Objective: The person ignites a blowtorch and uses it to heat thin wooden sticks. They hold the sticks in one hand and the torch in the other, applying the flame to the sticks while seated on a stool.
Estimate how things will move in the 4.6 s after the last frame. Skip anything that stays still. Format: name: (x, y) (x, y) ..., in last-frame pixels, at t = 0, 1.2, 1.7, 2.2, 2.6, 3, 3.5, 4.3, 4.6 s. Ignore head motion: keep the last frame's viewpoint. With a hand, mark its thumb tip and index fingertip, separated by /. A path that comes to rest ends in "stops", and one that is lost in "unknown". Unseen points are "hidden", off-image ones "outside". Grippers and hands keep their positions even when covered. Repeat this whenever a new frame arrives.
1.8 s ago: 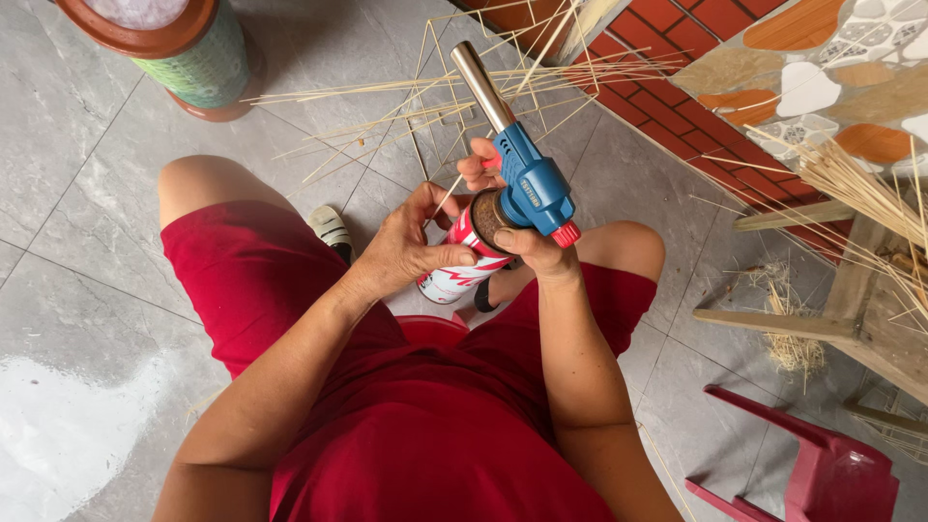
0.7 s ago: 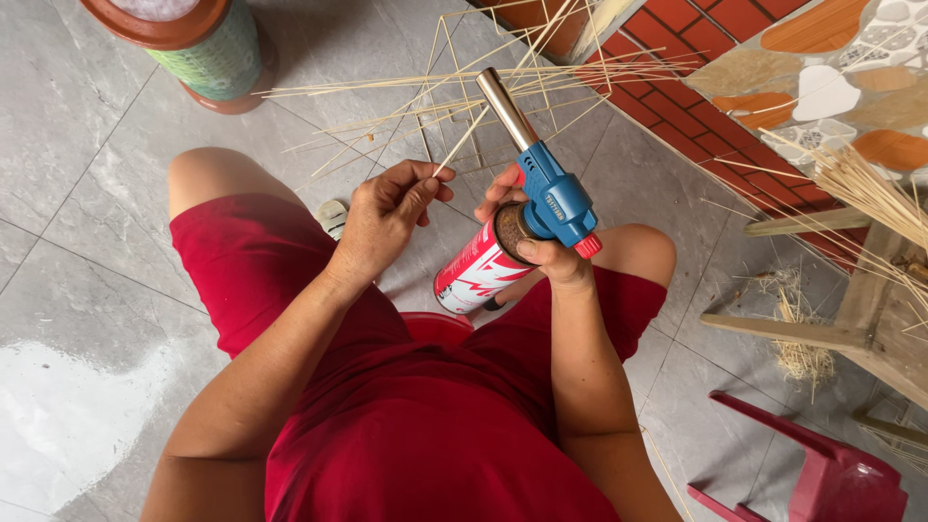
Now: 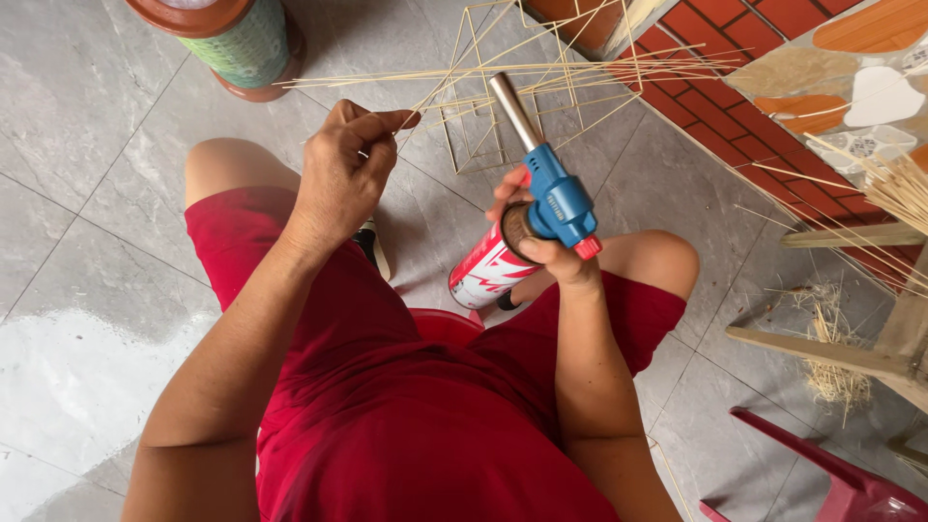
blue blowtorch on red and white gas canister: (532, 225) (535, 220) (540, 191) (518, 133) (512, 123) stops
single long thin bamboo stick: (471, 48) (521, 74) (581, 56) (642, 62) (627, 61) (627, 44) stops
left hand: (387, 140)/(409, 113) (456, 184)/(457, 150) (477, 191)/(494, 123) (524, 206)/(514, 108) (521, 190)/(494, 102) stops
right hand: (522, 246)/(509, 180) (525, 241)/(521, 160) (526, 217)/(532, 137) (501, 150)/(522, 71) (536, 145)/(580, 114) (540, 139)/(567, 134) (540, 136)/(567, 134) stops

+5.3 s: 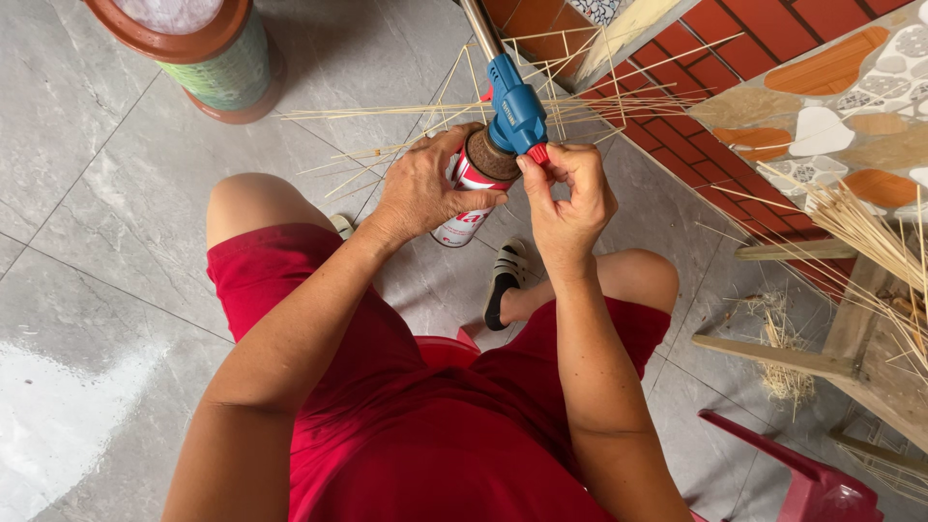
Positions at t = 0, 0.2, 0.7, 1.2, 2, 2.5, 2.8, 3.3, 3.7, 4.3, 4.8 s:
blue blowtorch on red and white gas canister: (499, 145) (498, 144) (498, 144) (499, 143) (577, 181) (572, 210) (557, 221) (579, 213) (594, 208) (532, 235) (547, 224)
single long thin bamboo stick: (609, 81) (608, 80) (608, 79) (607, 72) (533, 58) (482, 30) (502, 49) (497, 51) (511, 60) (476, 53) (460, 54)
left hand: (508, 210)/(480, 129) (508, 209)/(481, 126) (507, 209)/(482, 124) (509, 206)/(481, 125) (424, 135)/(436, 119) (397, 124)/(417, 111) (401, 133)/(420, 118) (394, 139)/(413, 128) (383, 152)/(401, 137) (377, 149)/(394, 141) (389, 146)/(396, 141)
right hand: (523, 156)/(548, 153) (524, 155)/(550, 153) (522, 159)/(550, 154) (519, 165)/(556, 147) (564, 188)/(569, 144) (564, 222)/(562, 162) (551, 229)/(547, 173) (577, 221)/(571, 160) (591, 216)/(587, 154) (527, 242)/(518, 191) (541, 232)/(530, 179)

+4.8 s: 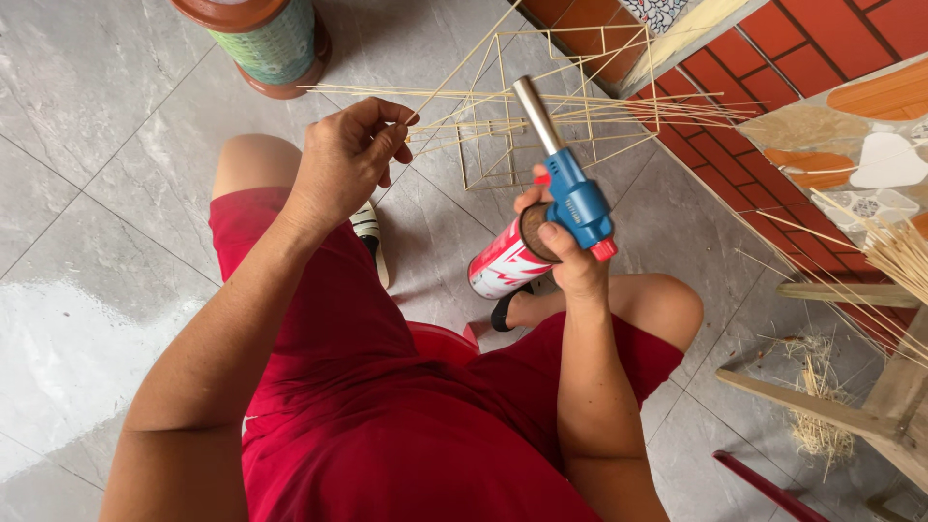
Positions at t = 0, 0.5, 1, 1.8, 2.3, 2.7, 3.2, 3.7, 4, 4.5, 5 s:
blue blowtorch on red and white gas canister: (551, 225) (611, 212) (653, 201) (578, 219) (526, 238) (600, 214) (615, 214) (594, 217) (588, 202) (595, 201) (544, 228)
single long thin bamboo stick: (483, 41) (516, 63) (523, 90) (502, 61) (503, 60) (508, 72) (234, 162) (272, 98) (295, 59) (554, 173) (365, 119)
left hand: (402, 126)/(411, 122) (369, 151)/(379, 146) (329, 180)/(347, 168) (313, 157)/(335, 144) (357, 125)/(371, 114) (338, 143)/(355, 133) (265, 34)/(280, 28) outside (471, 117)/(477, 120) (443, 181)/(448, 156) (372, 122)/(373, 120)
right hand: (543, 231)/(541, 177) (610, 213)/(616, 152) (658, 198)/(670, 145) (576, 223)/(574, 165) (522, 245)/(516, 192) (599, 219)/(597, 161) (618, 215)/(618, 157) (600, 222)/(590, 156) (597, 207)/(587, 138) (607, 201)/(591, 141) (546, 235)/(530, 173)

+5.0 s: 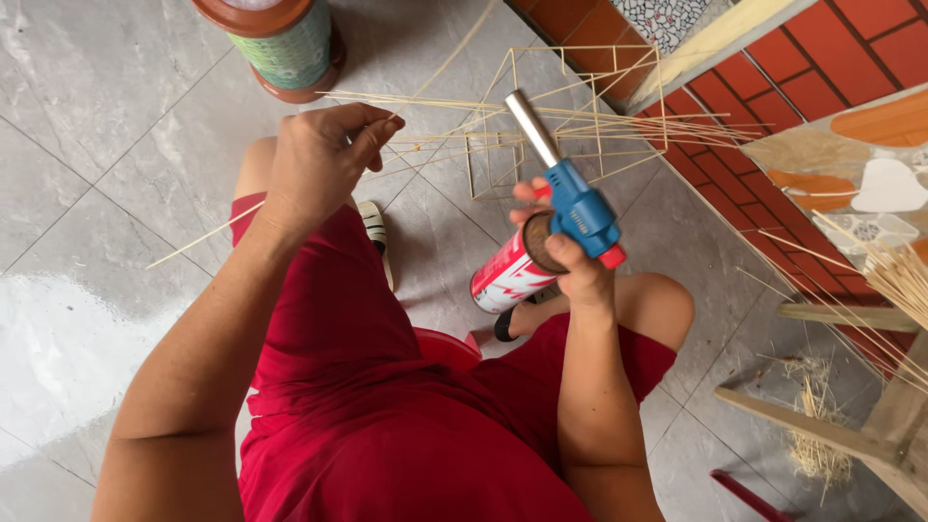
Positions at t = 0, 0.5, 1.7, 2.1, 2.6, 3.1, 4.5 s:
blue blowtorch on red and white gas canister: (555, 233) (559, 227) (573, 229) (608, 221) (632, 217) (639, 219) (612, 239)
single long thin bamboo stick: (384, 120) (406, 125) (386, 132) (377, 136) (378, 139) (375, 142) (357, 144)
left hand: (392, 123)/(392, 121) (386, 146)/(388, 140) (371, 144)/(373, 131) (362, 151)/(366, 134) (356, 150)/(361, 136) (345, 155)/(353, 141) (325, 154)/(336, 145)
right hand: (558, 240)/(543, 179) (562, 233)/(552, 174) (571, 233)/(568, 173) (606, 224)/(608, 165) (634, 216)/(637, 160) (645, 217)/(648, 163) (615, 246)/(605, 188)

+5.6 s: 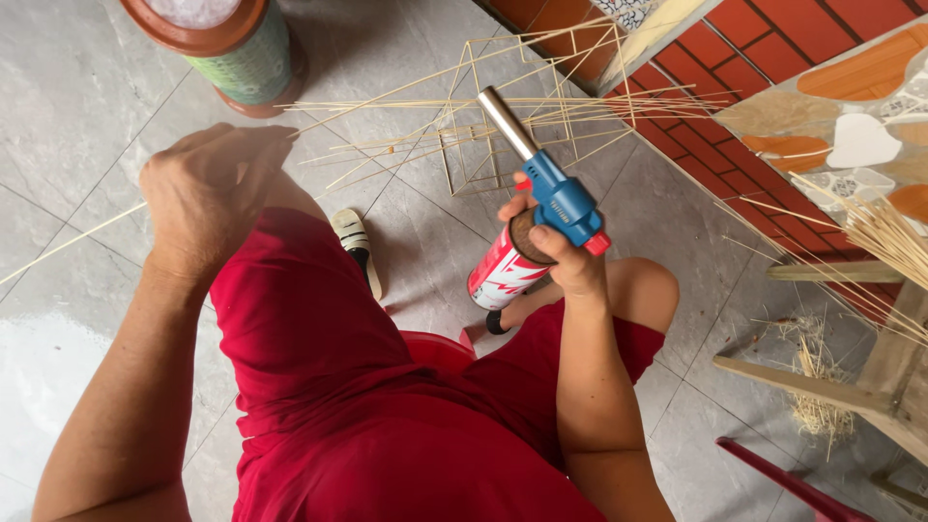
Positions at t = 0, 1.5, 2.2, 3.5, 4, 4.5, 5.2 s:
blue blowtorch on red and white gas canister: (541, 226) (655, 206) (629, 211) (491, 245) (544, 230) (598, 216) (653, 217)
single long thin bamboo stick: (312, 126) (320, 147) (326, 146) (386, 112) (347, 127) (320, 134) (413, 58)
left hand: (277, 144)/(276, 142) (276, 165)/(277, 154) (283, 163)/(284, 152) (314, 147)/(307, 133) (290, 152)/(286, 148) (274, 154)/(272, 147) (413, 55)/(415, 57)
right hand: (538, 232)/(528, 180) (661, 201)/(665, 152) (632, 210)/(632, 158) (488, 257)/(473, 200) (544, 237)/(532, 177) (600, 217)/(596, 161) (656, 209)/(666, 165)

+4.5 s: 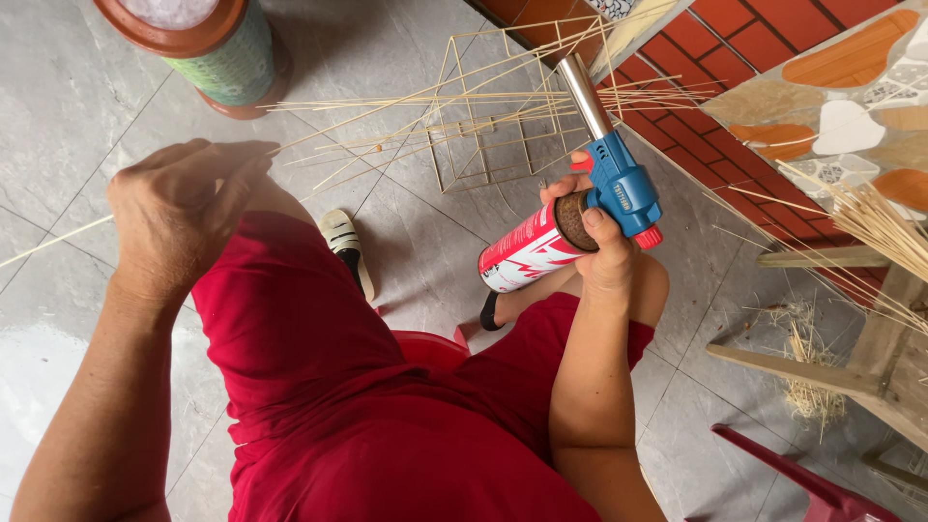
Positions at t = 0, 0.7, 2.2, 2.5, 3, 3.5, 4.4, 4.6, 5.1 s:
blue blowtorch on red and white gas canister: (587, 212) (642, 211) (639, 210) (646, 215) (649, 217) (649, 215) (638, 212) stops
single long thin bamboo stick: (304, 138) (396, 58) (481, 72) (490, 45) hidden hidden hidden hidden hidden
bunch of thin bamboo sticks: (490, 99) (490, 99) (490, 99) (510, 98) (499, 116) (530, 169) (391, 148) (392, 138) (471, 182)
box-shaped bamboo stick frame: (516, 103) (516, 103) (516, 103) (516, 103) (516, 103) (516, 103) (487, 151) (470, 158) (470, 158)
left hand: (257, 159)/(255, 152) (396, 55)/(398, 57) (495, 68)/(486, 70) (497, 45)/(490, 49) (533, 122)/(512, 100) (555, 164)/(540, 157) (407, 140)/(405, 151) (414, 123)/(413, 129) (489, 170)/(485, 178)
right hand: (590, 213)/(584, 157) (644, 203)/(653, 159) (637, 206)/(643, 163) (644, 212)/(651, 168) (647, 215)/(655, 169) (650, 215)/(657, 168) (635, 208)/(653, 169) (631, 208)/(648, 168) (632, 216)/(649, 175)

